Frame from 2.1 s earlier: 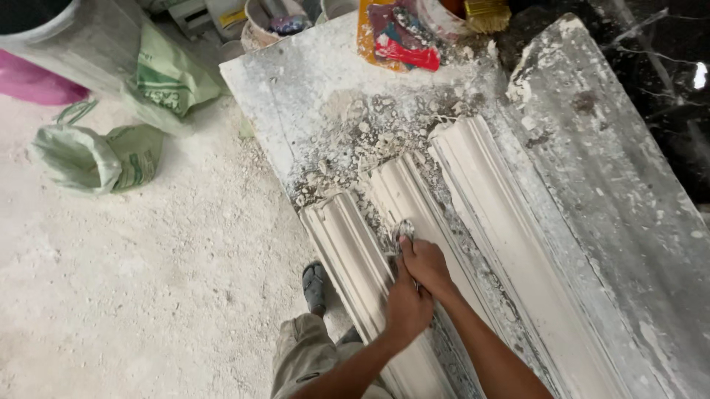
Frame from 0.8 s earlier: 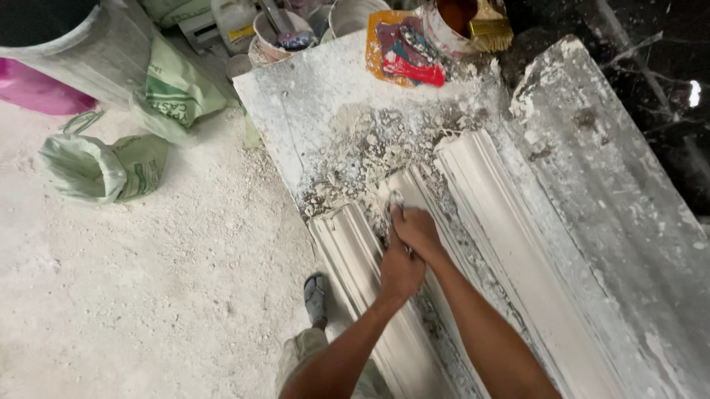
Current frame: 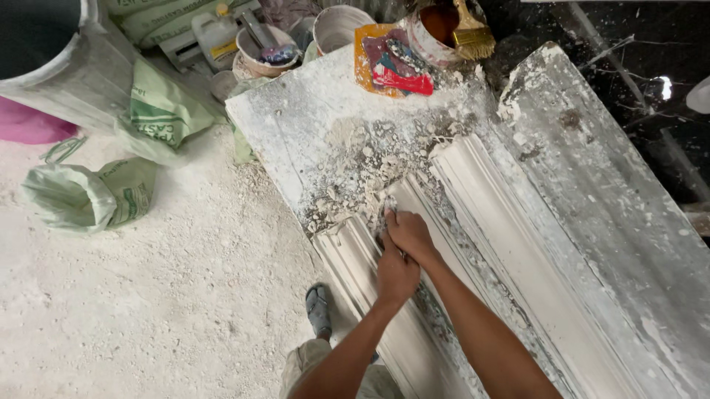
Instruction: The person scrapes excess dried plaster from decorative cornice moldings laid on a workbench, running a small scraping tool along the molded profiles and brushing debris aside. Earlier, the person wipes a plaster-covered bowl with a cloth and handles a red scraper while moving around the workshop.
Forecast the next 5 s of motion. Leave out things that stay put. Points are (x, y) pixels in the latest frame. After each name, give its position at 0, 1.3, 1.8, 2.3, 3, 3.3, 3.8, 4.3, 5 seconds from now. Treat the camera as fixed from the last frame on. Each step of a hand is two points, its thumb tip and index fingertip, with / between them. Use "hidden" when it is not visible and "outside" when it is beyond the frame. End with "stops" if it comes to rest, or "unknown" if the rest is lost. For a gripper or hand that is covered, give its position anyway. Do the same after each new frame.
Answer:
small metal scraper with dark handle: (393, 219) (380, 230) (385, 228) (393, 250) (405, 260) (409, 268) (408, 268) (412, 273) (464, 356)
left hand: (410, 243)/(385, 218) (350, 228)/(365, 230) (362, 230)/(376, 231) (367, 240)/(380, 244) (380, 255)/(391, 255) (387, 263)/(396, 264) (385, 264)/(396, 265) (390, 271)/(398, 273) (442, 348)/(439, 349)
right hand: (383, 204)/(392, 222) (465, 392)/(490, 395) (465, 390)/(489, 396) (465, 391)/(487, 397) (462, 391)/(485, 396) (464, 390)/(487, 396) (465, 389)/(488, 394) (462, 386)/(484, 391) (460, 386)/outside

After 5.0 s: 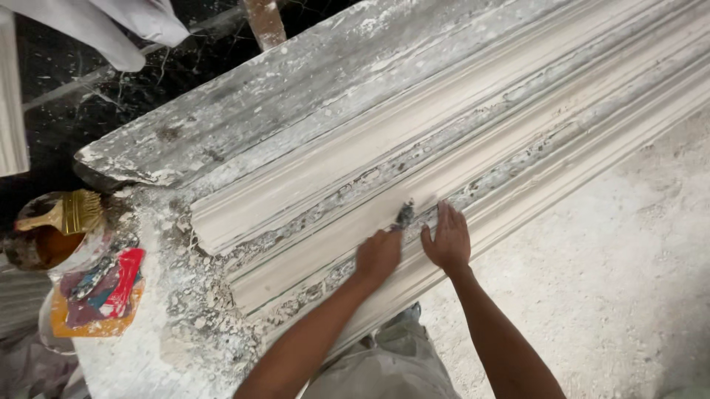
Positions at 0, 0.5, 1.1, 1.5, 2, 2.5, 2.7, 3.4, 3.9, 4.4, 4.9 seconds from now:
small metal scraper with dark handle: (401, 219) (408, 213) (416, 205) (435, 199) (467, 179) (466, 177) (506, 153) (482, 165) (512, 151) (579, 108) (526, 141)
left hand: (394, 240)/(396, 241) (406, 233)/(405, 234) (407, 228)/(408, 217) (432, 222)/(431, 220) (466, 206)/(460, 205) (464, 198)/(460, 195) (506, 185)/(502, 187) (486, 184)/(483, 176) (509, 171)/(508, 166) (581, 125)/(575, 126) (533, 156)/(525, 152)
right hand: (426, 224)/(443, 199) (425, 229)/(437, 205) (506, 172)/(516, 156) (505, 175)/(516, 158) (511, 176)/(516, 160) (507, 176)/(517, 157) (510, 181)/(524, 155) (582, 121)/(590, 110) (595, 119)/(596, 110) (611, 125)/(617, 113) (659, 75)/(662, 63)

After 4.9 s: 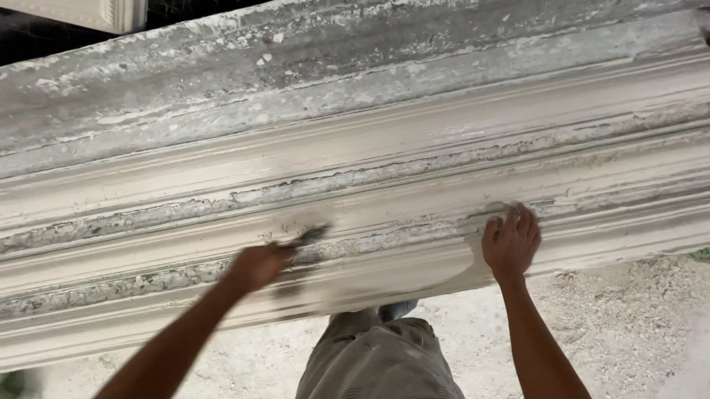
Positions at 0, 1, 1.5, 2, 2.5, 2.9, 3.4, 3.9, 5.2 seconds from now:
small metal scraper with dark handle: (303, 239) (413, 225) (456, 218) (392, 226) (443, 219) (443, 219) (478, 212) (513, 209) (518, 210)
left hand: (291, 260)/(301, 250) (399, 247)/(407, 239) (447, 235)/(449, 231) (382, 245)/(392, 233) (433, 235)/(439, 225) (435, 236)/(441, 225) (468, 230)/(471, 219) (507, 230)/(506, 218) (512, 226)/(513, 217)
right hand: (495, 220)/(510, 206) (502, 225)/(516, 214) (499, 232)/(518, 212) (584, 204)/(601, 189) (591, 204)/(607, 186) (597, 204)/(611, 187) (598, 204)/(607, 191) (599, 205)/(613, 190) (708, 194)/outside

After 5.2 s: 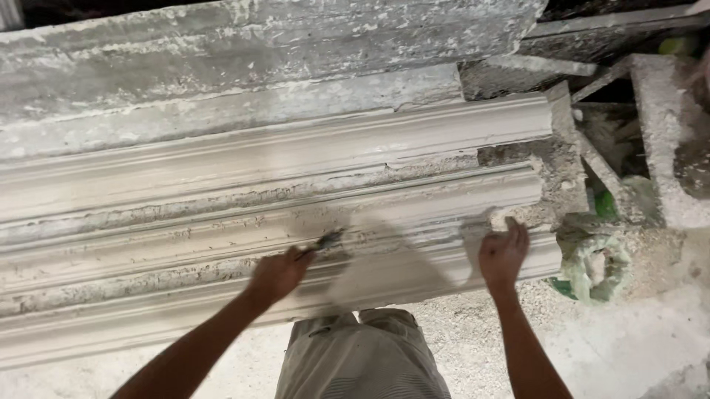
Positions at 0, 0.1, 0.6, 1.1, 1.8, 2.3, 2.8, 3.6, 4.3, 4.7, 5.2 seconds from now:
small metal scraper with dark handle: (317, 245) (356, 239) (395, 235) (432, 225) (448, 221) (487, 217) (493, 217) (473, 220) (222, 323) outside outside
left hand: (306, 263)/(313, 252) (340, 259)/(344, 251) (384, 255)/(389, 242) (419, 245)/(422, 238) (438, 245)/(443, 232) (472, 239)/(471, 229) (493, 240)/(492, 231) (459, 239)/(469, 228) (235, 341)/(220, 329) outside outside
right hand: (494, 234)/(506, 218) (496, 229)/(509, 214) (491, 228)/(502, 211) (521, 214)/(539, 200) (517, 218)/(531, 203) (519, 220)/(528, 204) (526, 221)/(532, 204) (533, 219)/(540, 208) (320, 257)/(321, 253) (190, 309)/(209, 308) (89, 375)/(110, 366)

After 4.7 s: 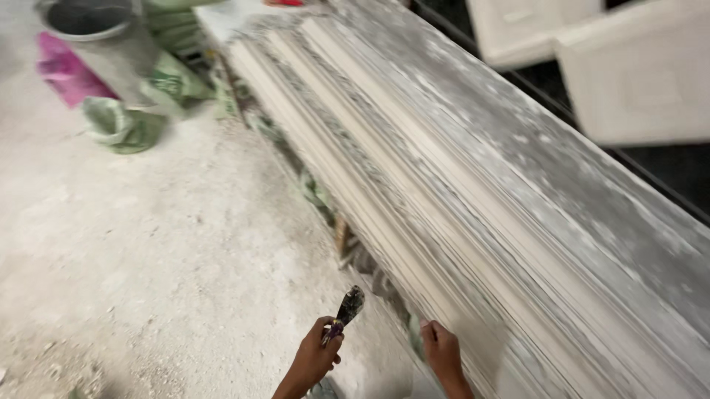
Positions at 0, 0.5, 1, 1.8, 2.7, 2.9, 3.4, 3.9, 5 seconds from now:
small metal scraper with dark handle: (344, 314) (283, 298) (252, 218) (262, 128) (290, 114) (279, 104) (279, 103) (281, 101) (278, 97)
left hand: (341, 335)/(338, 322) (285, 313)/(280, 302) (253, 219)/(256, 223) (257, 123)/(259, 137) (281, 115)/(281, 111) (270, 105)/(271, 102) (271, 109)/(272, 104) (269, 106)/(272, 97) (271, 96)/(274, 105)
right hand: (424, 322)/(424, 334) (332, 267)/(338, 275) (288, 210)/(288, 213) (260, 140)/(268, 129) (290, 116)/(291, 112) (280, 105)/(282, 99) (277, 100)/(279, 98) (277, 96)/(279, 91) (258, 142)/(273, 127)

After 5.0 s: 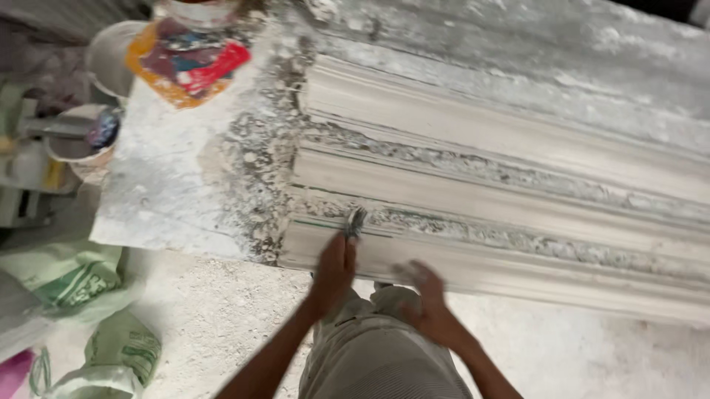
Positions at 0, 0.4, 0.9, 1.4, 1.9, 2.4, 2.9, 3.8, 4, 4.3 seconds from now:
small metal scraper with dark handle: (353, 228) (350, 236) (460, 253) (485, 257) (487, 247) (512, 253) (566, 271) (624, 277) (668, 287) outside
left hand: (353, 240)/(354, 239) (340, 242)/(350, 232) (463, 255)/(466, 243) (483, 263)/(481, 253) (493, 259)/(486, 246) (507, 260)/(505, 252) (568, 275)/(564, 272) (623, 283)/(621, 273) (664, 292)/(661, 285) outside
right hand: (401, 306)/(402, 277) (520, 296)/(577, 294) (511, 296)/(565, 296) (487, 292)/(537, 293) (562, 301)/(590, 296) (576, 301)/(622, 305) (578, 306)/(625, 308) (684, 320)/outside (682, 315)/outside (697, 327)/outside

